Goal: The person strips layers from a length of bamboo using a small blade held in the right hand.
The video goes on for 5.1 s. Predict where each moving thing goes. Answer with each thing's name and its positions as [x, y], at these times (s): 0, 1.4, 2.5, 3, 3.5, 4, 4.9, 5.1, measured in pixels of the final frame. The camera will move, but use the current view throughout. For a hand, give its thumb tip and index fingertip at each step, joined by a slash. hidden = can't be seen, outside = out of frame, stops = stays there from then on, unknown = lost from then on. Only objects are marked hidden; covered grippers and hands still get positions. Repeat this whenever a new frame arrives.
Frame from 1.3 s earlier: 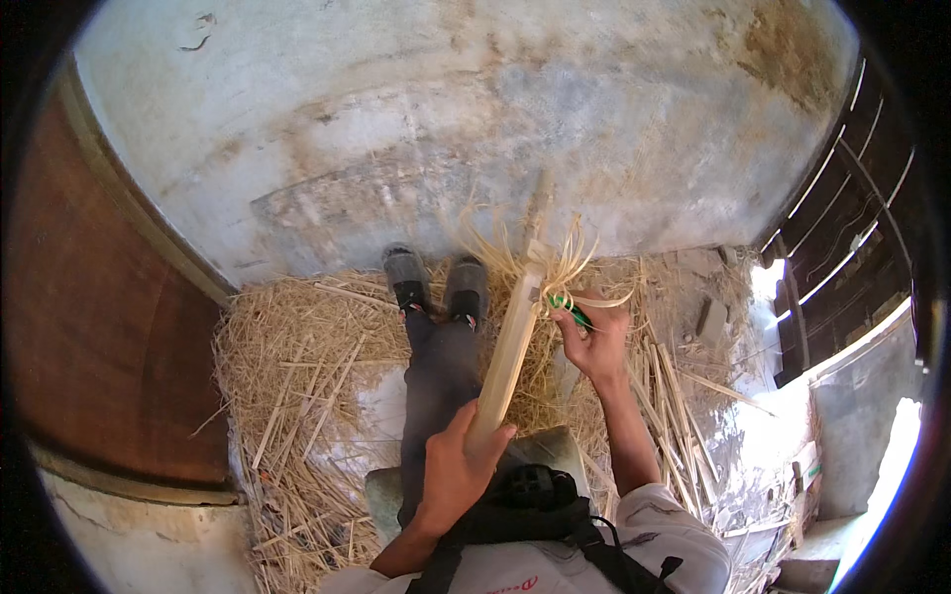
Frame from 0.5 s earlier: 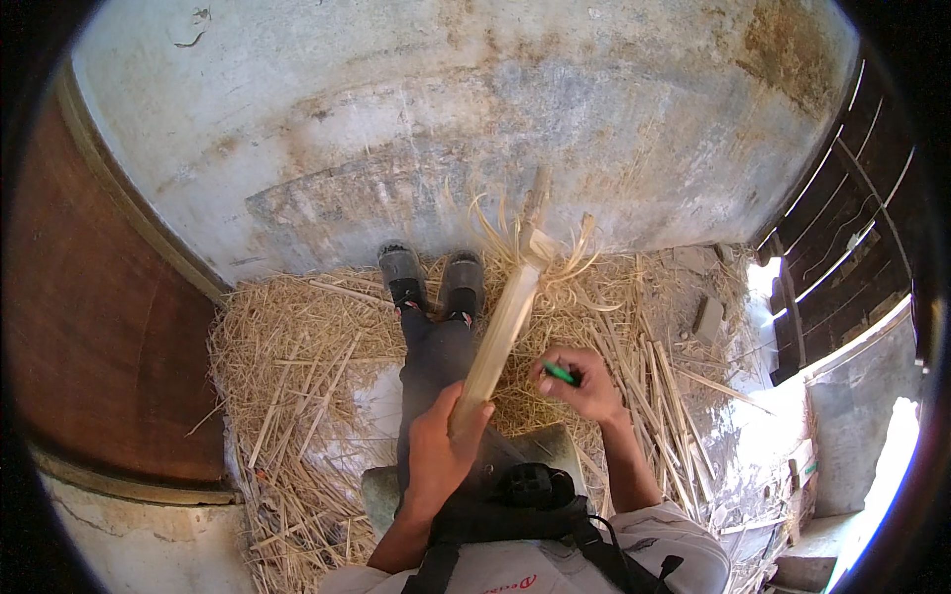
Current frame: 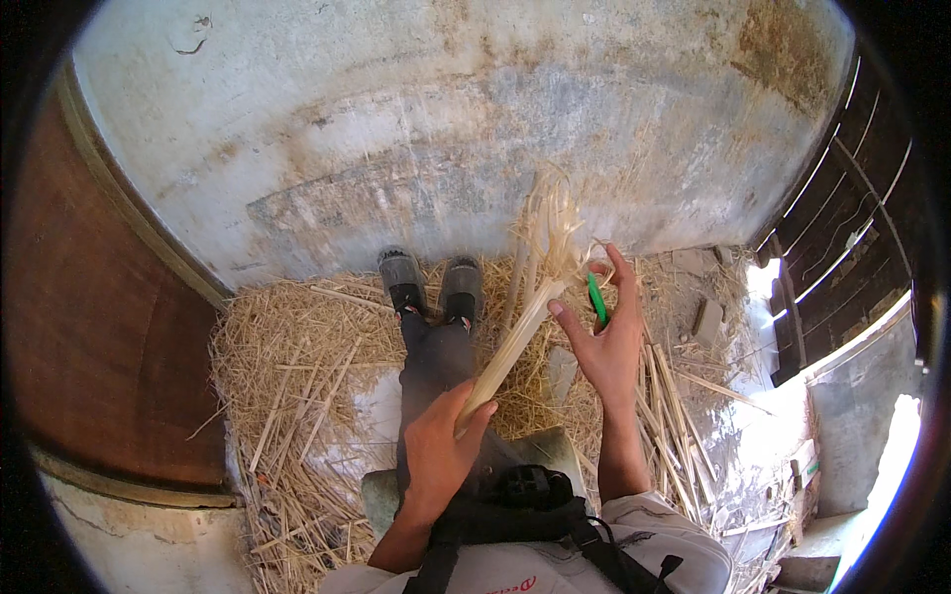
green utility knife: [597, 300] [516, 371] [536, 363] [576, 331] [571, 346] [532, 374] [524, 359] [526, 354]
short wide bamboo piece with frayed ends: [513, 346] [460, 374] [511, 288] [533, 320] [523, 330] [506, 325] stops
left hand: [491, 405]/[474, 383] [435, 394]/[431, 359] [508, 399]/[485, 334] [499, 414]/[500, 359] [522, 412]/[532, 383] [537, 427]/[515, 382] [500, 390]/[505, 392] [498, 394]/[502, 398]
right hand: [563, 298]/[610, 247] [514, 379]/[503, 347] [491, 374]/[491, 350] [528, 338]/[526, 307] [517, 362]/[518, 349] [519, 392]/[529, 355] [513, 374]/[524, 348] [516, 362]/[525, 341]

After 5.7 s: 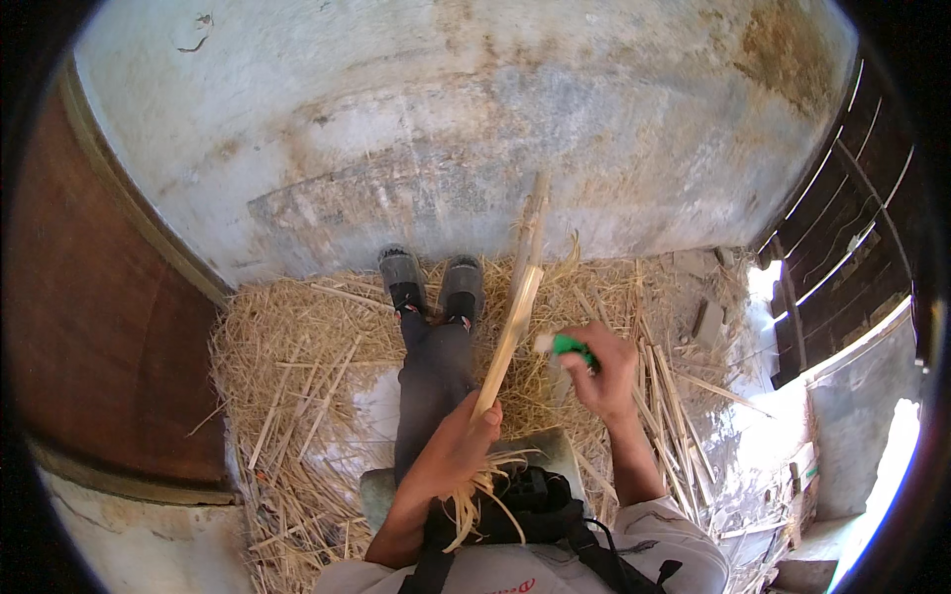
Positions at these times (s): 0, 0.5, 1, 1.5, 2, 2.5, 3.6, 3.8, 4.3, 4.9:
green utility knife: [571, 347] [520, 384] [523, 371] [554, 313] [647, 257] [517, 393] [610, 264] [598, 291] [509, 394] [508, 386]
short wide bamboo piece with frayed ends: [507, 349] [505, 346] [503, 344] [502, 360] [493, 372] [501, 343] [516, 370] [497, 357] [495, 343] [490, 340]
left hand: [496, 412]/[501, 417] [499, 404]/[496, 388] [500, 403]/[490, 408] [493, 417]/[488, 422] [485, 431]/[477, 436] [525, 416]/[486, 398] [513, 431]/[486, 422] [489, 411]/[486, 417] [500, 408]/[491, 398] [495, 400]/[481, 391]
right hand: [557, 351]/[565, 335] [505, 402]/[519, 370] [508, 387]/[524, 356] [541, 318]/[550, 302] [641, 246]/[631, 247] [512, 404]/[517, 376] [597, 265]/[602, 260] [589, 294]/[591, 288] [499, 407]/[509, 379] [499, 398]/[509, 371]

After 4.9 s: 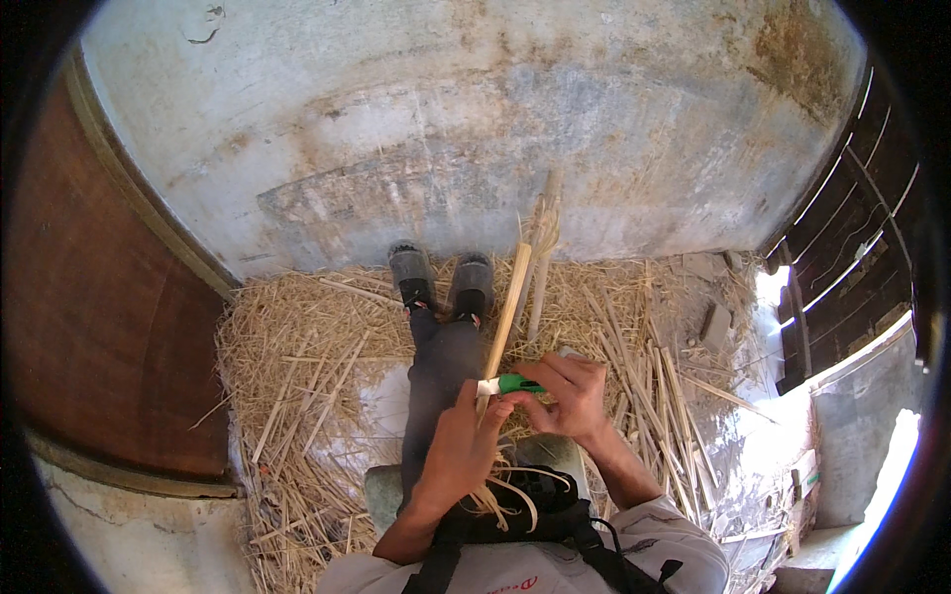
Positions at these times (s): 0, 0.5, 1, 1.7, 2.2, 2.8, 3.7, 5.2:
green utility knife: [517, 385] [560, 317] hidden hidden [627, 418] [559, 350] [526, 371] [555, 380]
short wide bamboo piece with frayed ends: [499, 339] [506, 366] [514, 402] [411, 364] [418, 350] [496, 286] [500, 331] [532, 340]
left hand: [504, 399]/[490, 390] [511, 422]/[495, 427] [500, 458]/[490, 454] [397, 373]/[430, 359] [417, 349]/[393, 307] [481, 267]/[499, 257] [497, 284]/[492, 269] [484, 283]/[486, 282]
right hand: [508, 397]/[518, 370] [544, 322]/[554, 306] [658, 255]/[656, 254] [576, 443]/[579, 442] [618, 428]/[627, 426] [559, 338]/[539, 340] [507, 378]/[510, 377] [542, 383]/[545, 383]

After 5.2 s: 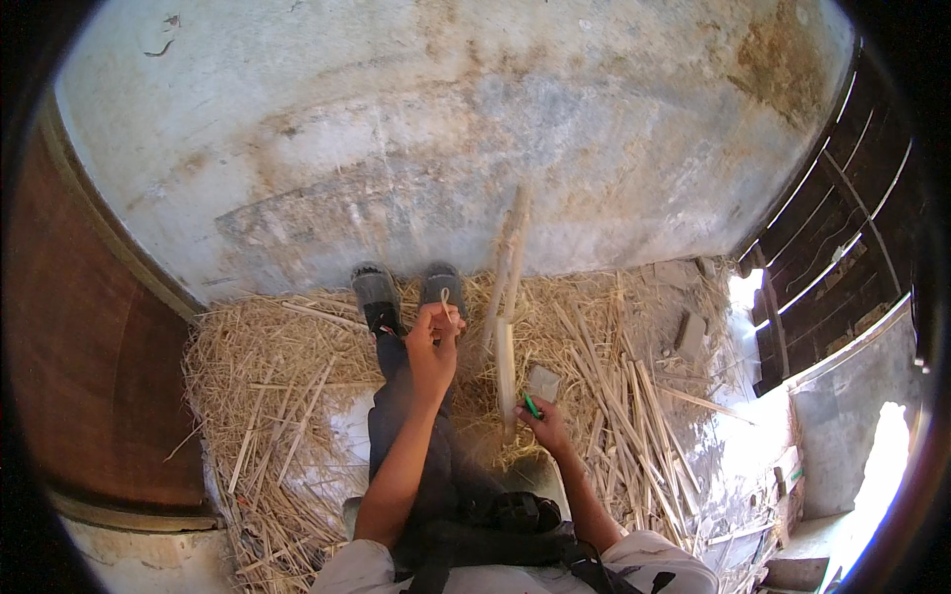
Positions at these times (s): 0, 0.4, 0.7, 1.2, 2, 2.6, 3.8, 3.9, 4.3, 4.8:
green utility knife: [530, 405] [564, 382] [591, 368] [607, 391] [629, 425] [610, 434] hidden hidden [613, 434] [589, 447]
short wide bamboo piece with frayed ends: [505, 371] [553, 346] [533, 340] stops
thin bamboo strip: hidden hidden hidden hidden hidden hidden [592, 376] [598, 378] [605, 394] [582, 411]
left hand: [454, 315]/[455, 313] [463, 330]/[468, 313] [472, 352]/[473, 334] [457, 355]/[465, 340] [461, 364]/[466, 355] [466, 374]/[471, 361] stops
right hand: [517, 409]/[520, 408] [551, 381]/[554, 380] [572, 375]/[585, 373] [610, 445]/[632, 434] [622, 435]/[642, 423] [595, 441]/[614, 431] [610, 428]/[617, 428] [609, 435]/[616, 434] [597, 440]/[612, 439] [574, 455]/[593, 454]

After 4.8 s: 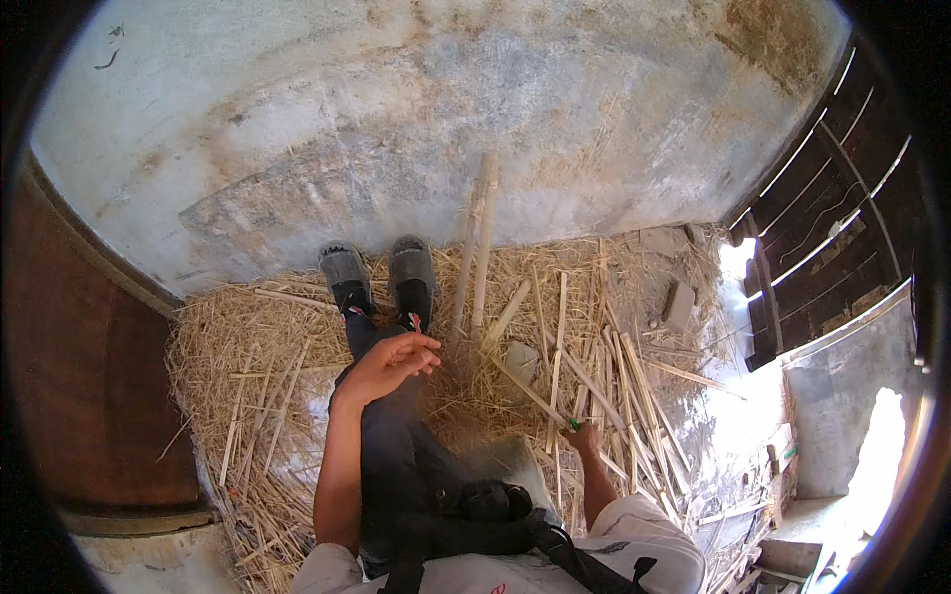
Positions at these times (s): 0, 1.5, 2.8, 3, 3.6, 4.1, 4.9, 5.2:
green utility knife: [574, 425] [582, 405] [507, 421] [548, 405] [563, 397] [552, 399] [495, 405] [561, 398]
long bamboo strip with a node: [588, 385] [587, 372] [492, 410] [438, 392] [410, 410] [422, 404] [431, 426] [419, 408]
thin bamboo strip: [544, 405] [524, 446] stops
left hand: [430, 354]/[439, 347] [432, 351]/[440, 345] [483, 433]/[487, 417] [372, 379]/[384, 376] [235, 373]/[268, 379] [210, 379]/[234, 348] [386, 456]/[380, 430] [373, 446]/[372, 440]
right hand: [558, 433]/[578, 432] [574, 406]/[574, 414] [503, 419]/[487, 433] [529, 406]/[518, 417] [552, 401]/[555, 388] [537, 404]/[547, 391] [504, 404]/[500, 390] [532, 382]/[524, 363]

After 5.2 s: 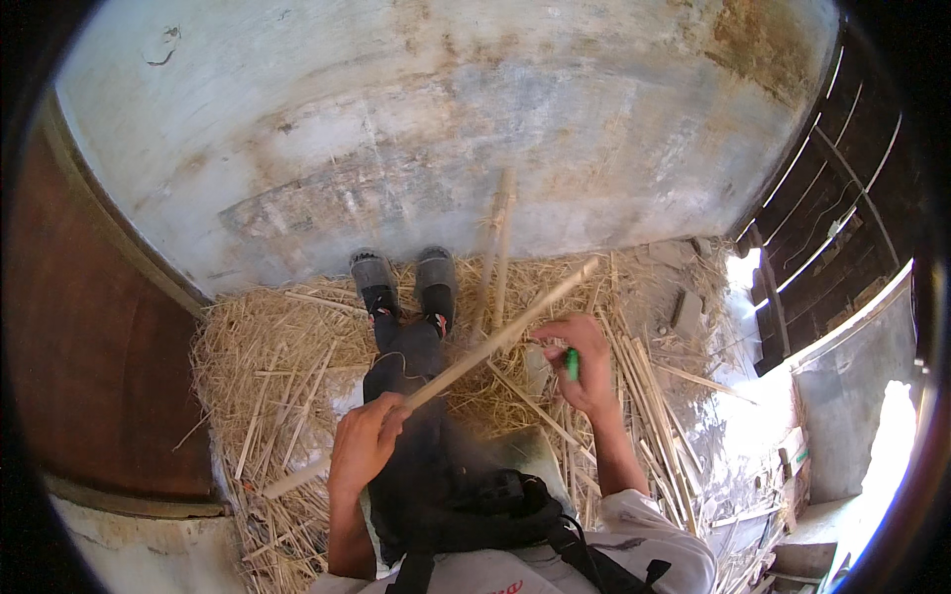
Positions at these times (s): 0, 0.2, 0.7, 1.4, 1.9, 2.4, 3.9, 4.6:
green utility knife: [571, 361] [589, 349] [605, 341] [582, 348] [615, 338] [620, 354] [543, 377] [491, 389]
long bamboo strip with a node: [446, 377] [480, 335] [498, 371] [499, 380] [501, 374] [476, 326] [469, 376] [467, 371]
left hand: [402, 415]/[401, 410] [413, 411]/[415, 395] [426, 423]/[420, 400] [420, 437]/[421, 424] [375, 429]/[372, 409] [322, 393]/[286, 374] [443, 423]/[446, 395] [448, 422]/[443, 429]
right hand: [546, 349]/[538, 330] [564, 336]/[557, 322] [578, 329]/[571, 313] [545, 345]/[554, 346] [600, 316]/[605, 327] [629, 323]/[620, 330] [520, 387]/[534, 363] [479, 404]/[495, 375]

